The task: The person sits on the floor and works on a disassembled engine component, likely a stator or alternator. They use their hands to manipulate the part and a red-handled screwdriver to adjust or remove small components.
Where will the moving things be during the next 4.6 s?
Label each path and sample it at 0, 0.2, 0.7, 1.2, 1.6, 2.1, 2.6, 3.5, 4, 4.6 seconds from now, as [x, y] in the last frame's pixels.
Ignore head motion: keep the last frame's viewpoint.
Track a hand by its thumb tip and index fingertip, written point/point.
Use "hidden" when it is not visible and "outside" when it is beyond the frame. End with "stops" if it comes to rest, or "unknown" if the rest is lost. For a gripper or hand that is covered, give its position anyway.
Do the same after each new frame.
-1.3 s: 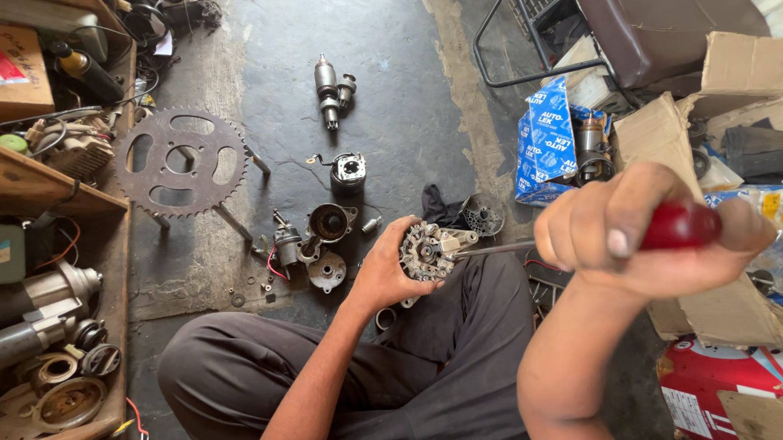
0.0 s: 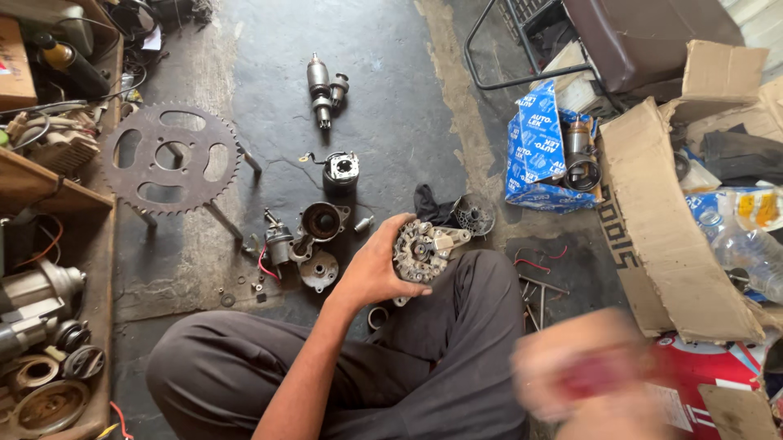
red-handled screwdriver: [592, 373] hidden hidden hidden outside stops
gray vented alternator end cover: [473, 214] [473, 214] [474, 210] [503, 199] [474, 265] [426, 253] [425, 251] [427, 254] [423, 255] [428, 249]
left hand: [427, 291]/[411, 214] [425, 289]/[408, 216] [423, 288]/[382, 219] [421, 290]/[380, 226] [438, 308]/[425, 243] [418, 280]/[394, 223] [419, 274]/[391, 224] [421, 263]/[399, 223] [406, 265]/[388, 233] [421, 270]/[388, 236]
right hand: [568, 400]/[524, 384] outside/[388, 438] [442, 215]/[493, 161] [478, 188]/[531, 159] [464, 308]/[522, 260] [411, 291]/[465, 234] [416, 291]/[455, 229] [416, 292]/[462, 239] [419, 296]/[464, 229] [449, 288]/[449, 212]

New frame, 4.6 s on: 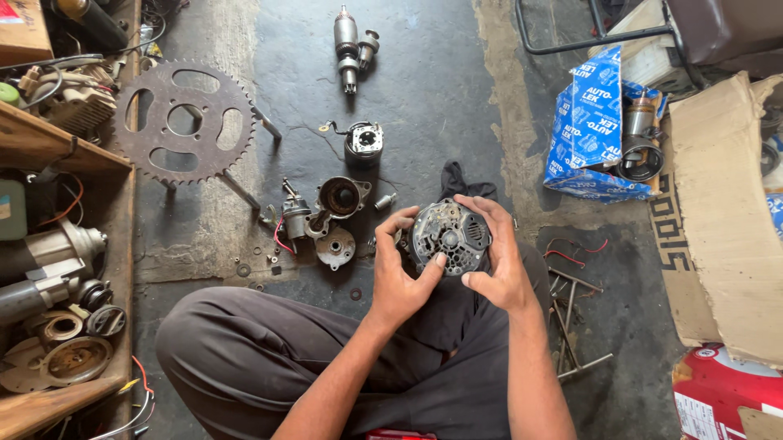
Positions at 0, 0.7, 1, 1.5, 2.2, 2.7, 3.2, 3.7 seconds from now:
gray vented alternator end cover: [450, 237] [447, 236] [449, 236] [450, 234] [445, 239] [447, 234] [443, 240] [440, 257]
left hand: [441, 258]/[409, 218] [454, 284]/[421, 200] [454, 282]/[426, 200] [456, 280]/[429, 200] [458, 276]/[426, 197] [457, 277]/[428, 199] [459, 290]/[426, 205] [452, 303]/[419, 219]
right hand: [469, 280]/[478, 197] [472, 248]/[471, 202] [514, 235]/[506, 208] [543, 212]/[534, 244] [460, 175]/[468, 211] [506, 212]/[505, 240] [509, 219]/[502, 251] [543, 243]/[524, 273]

